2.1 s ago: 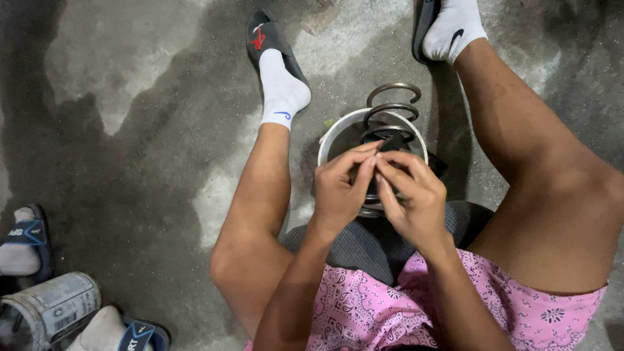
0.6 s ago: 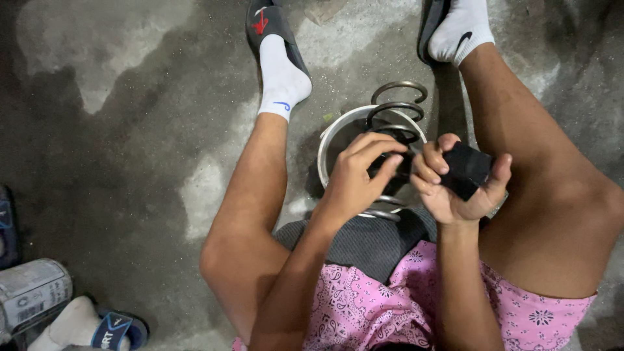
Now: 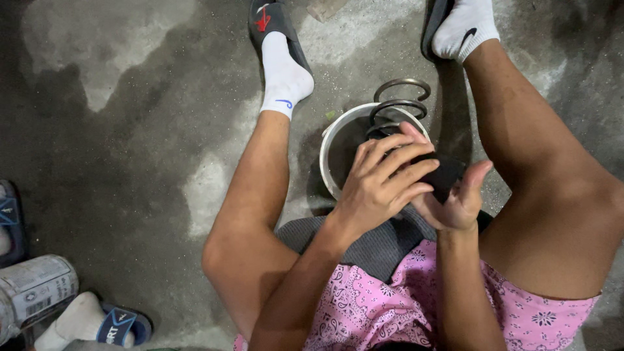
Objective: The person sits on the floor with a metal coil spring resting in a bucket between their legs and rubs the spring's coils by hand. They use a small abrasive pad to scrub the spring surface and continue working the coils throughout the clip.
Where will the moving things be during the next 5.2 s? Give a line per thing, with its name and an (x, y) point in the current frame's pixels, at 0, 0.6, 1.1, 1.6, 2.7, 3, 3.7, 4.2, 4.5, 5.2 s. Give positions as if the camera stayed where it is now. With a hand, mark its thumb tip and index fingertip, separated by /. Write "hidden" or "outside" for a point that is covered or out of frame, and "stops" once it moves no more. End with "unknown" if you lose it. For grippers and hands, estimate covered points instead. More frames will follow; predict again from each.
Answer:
black sandpaper piece: (439, 175) (413, 160) (415, 157) (419, 161) (400, 158) (413, 161) (436, 161) (438, 163) (420, 155) (426, 156)
left hand: (428, 189)/(432, 163) (411, 173)/(414, 162) (410, 167)/(407, 163) (415, 170)/(411, 157) (396, 160)/(398, 115) (399, 163)/(404, 125) (422, 172)/(422, 149) (383, 152)/(383, 140) (391, 148)/(396, 140) (386, 148)/(395, 142)
right hand: (491, 168)/(410, 137) (473, 168)/(416, 138) (418, 162)/(421, 157) (431, 155)/(427, 150) (421, 152)/(418, 142) (439, 148)/(436, 144) (450, 151)/(440, 149) (425, 164)/(433, 150) (408, 151)/(416, 144) (417, 155)/(419, 148)

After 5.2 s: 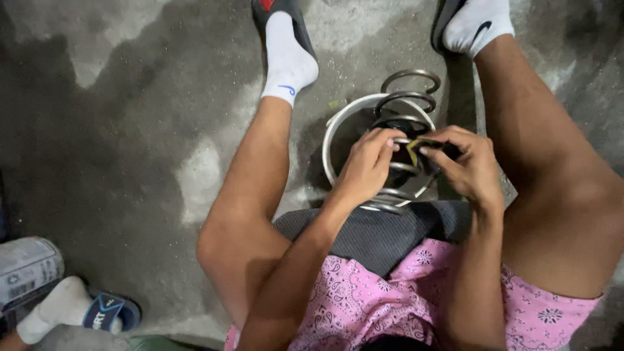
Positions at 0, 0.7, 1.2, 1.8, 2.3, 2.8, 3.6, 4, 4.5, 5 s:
black sandpaper piece: (431, 151) (443, 149) (424, 158) (426, 163) (453, 158) (429, 152) (431, 146) (433, 148) (430, 145) (422, 140)
left hand: (391, 141)/(400, 136) (423, 155)/(419, 136) (411, 146)/(412, 134) (417, 156)/(419, 145) (401, 141)/(401, 128) (399, 138)/(406, 135) (396, 132)/(401, 134) stops
right hand: (422, 150)/(424, 143) (436, 148)/(443, 151) (478, 141)/(450, 146) (476, 152)/(443, 152) (447, 159)/(450, 154) (409, 147)/(421, 142) (415, 144)/(425, 144) (413, 142)/(424, 143) (410, 140)/(421, 142) (405, 142)/(418, 141)

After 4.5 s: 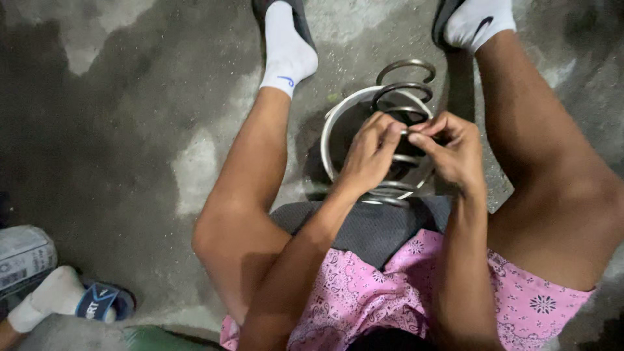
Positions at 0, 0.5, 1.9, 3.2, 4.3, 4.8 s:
black sandpaper piece: (429, 138) (421, 134) (431, 138) (433, 127) (448, 132) (447, 136)
left hand: (397, 122)/(397, 131) (392, 122)/(398, 129) (385, 125)/(396, 132) (421, 142)/(420, 115) (432, 140)/(421, 134) (398, 153)/(396, 113)
right hand: (409, 133)/(420, 136) (404, 135)/(417, 134) (410, 136)/(426, 133) (440, 138)/(460, 110) (480, 128)/(477, 121) (434, 128)/(437, 121)

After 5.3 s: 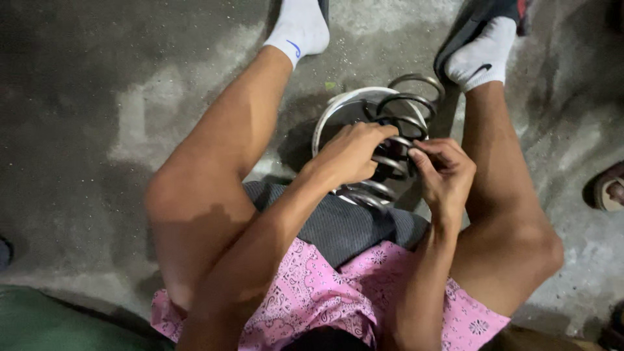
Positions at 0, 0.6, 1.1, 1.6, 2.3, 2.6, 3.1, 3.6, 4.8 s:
black sandpaper piece: (425, 160) (423, 161) (448, 169) (431, 186) (421, 162) (415, 150) (405, 126) (426, 162) (405, 158)
left hand: (369, 159)/(395, 132) (369, 160)/(396, 136) (373, 160)/(394, 122) (366, 180)/(404, 150) (379, 182)/(395, 161) (380, 186)/(395, 159) (370, 193)/(381, 152) (387, 207)/(392, 131) (379, 176)/(377, 128)
right hand: (408, 147)/(414, 139) (410, 154)/(417, 148) (442, 161)/(454, 158) (429, 189)/(424, 161) (428, 129)/(423, 116) (333, 133)/(343, 131) (388, 124)/(381, 110) (418, 156)/(434, 146) (396, 154)/(401, 149)

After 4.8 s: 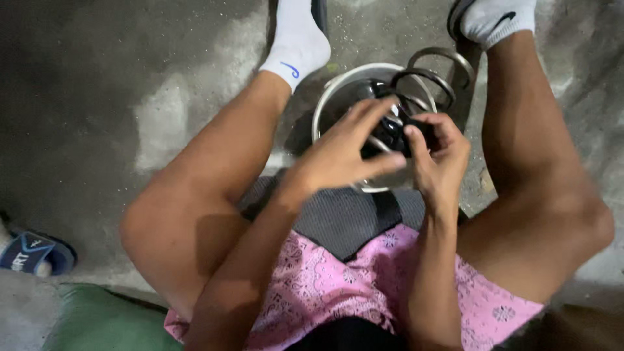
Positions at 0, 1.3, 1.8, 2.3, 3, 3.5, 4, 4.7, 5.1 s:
black sandpaper piece: (419, 135) (429, 129) (439, 114) (447, 131) (425, 121) (437, 125) (415, 126) (465, 126) (437, 115)
metal coil spring: (405, 117) (398, 123) (410, 122) (410, 126) (407, 128) (408, 131) (403, 132) stops
left hand: (389, 158)/(382, 106) (402, 160)/(394, 107) (381, 135)/(402, 120) (380, 138)/(401, 124) (368, 142)/(398, 123) (374, 143)/(397, 126) (370, 139)/(398, 111) (359, 146)/(391, 129) (362, 147)/(394, 126)
right hand: (408, 131)/(414, 125) (410, 127)/(431, 120) (421, 117)/(439, 109) (417, 137)/(423, 127) (401, 132)/(415, 119) (407, 145)/(414, 130) (398, 123)/(425, 111) (454, 108)/(451, 108) (423, 129)/(419, 95)

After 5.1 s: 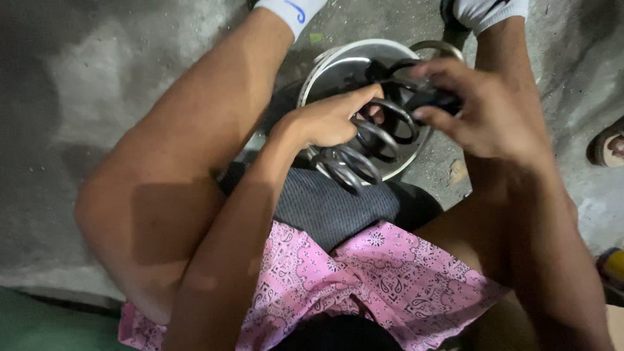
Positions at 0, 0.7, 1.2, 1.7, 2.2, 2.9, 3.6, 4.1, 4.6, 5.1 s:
black sandpaper piece: (436, 101) (416, 107) (418, 108) (406, 115) (422, 119) (418, 119) (402, 103) (435, 130) (431, 118) (402, 104)
metal coil spring: (388, 117) (364, 117) (361, 114) (379, 113) (383, 110) (386, 111) (386, 113) (388, 113) (388, 114) (381, 112)
left hand: (346, 130)/(382, 109) (328, 138)/(355, 117) (316, 136)/(349, 118) (343, 126)/(360, 110) (351, 120)/(364, 106) (350, 124)/(377, 95) (351, 127)/(381, 94) (352, 127)/(378, 93) (353, 127)/(373, 104) (348, 124)/(379, 91)
right hand: (419, 116)/(419, 78) (398, 113)/(405, 97) (402, 120)/(410, 97) (395, 115)/(398, 106) (409, 117)/(418, 113) (405, 116)/(414, 108) (392, 113)/(413, 104) (407, 123)/(430, 120) (403, 119)/(426, 114) (389, 110)/(411, 105)

